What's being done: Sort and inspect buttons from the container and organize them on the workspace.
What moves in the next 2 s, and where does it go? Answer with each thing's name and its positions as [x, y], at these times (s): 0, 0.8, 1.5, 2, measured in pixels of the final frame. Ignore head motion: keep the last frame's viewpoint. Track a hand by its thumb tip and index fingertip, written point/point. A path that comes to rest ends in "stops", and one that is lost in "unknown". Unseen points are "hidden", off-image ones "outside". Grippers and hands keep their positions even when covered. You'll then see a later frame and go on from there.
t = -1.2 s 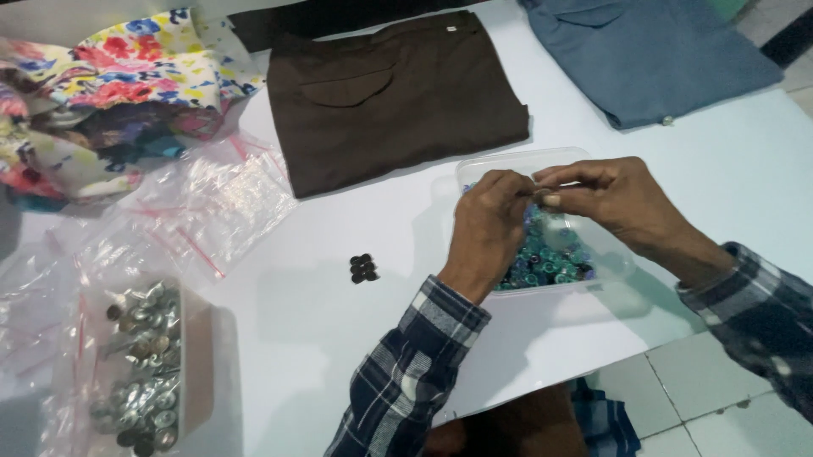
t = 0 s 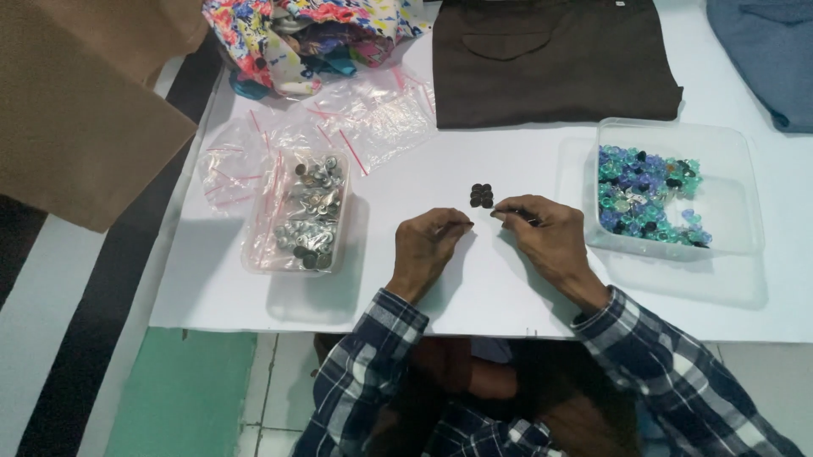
small dark brown button: [471, 223] [478, 206] [472, 210] [472, 212]
left hand: [463, 227]/[469, 218] [473, 212]/[476, 199] [468, 214]/[462, 195] [472, 218]/[467, 200]

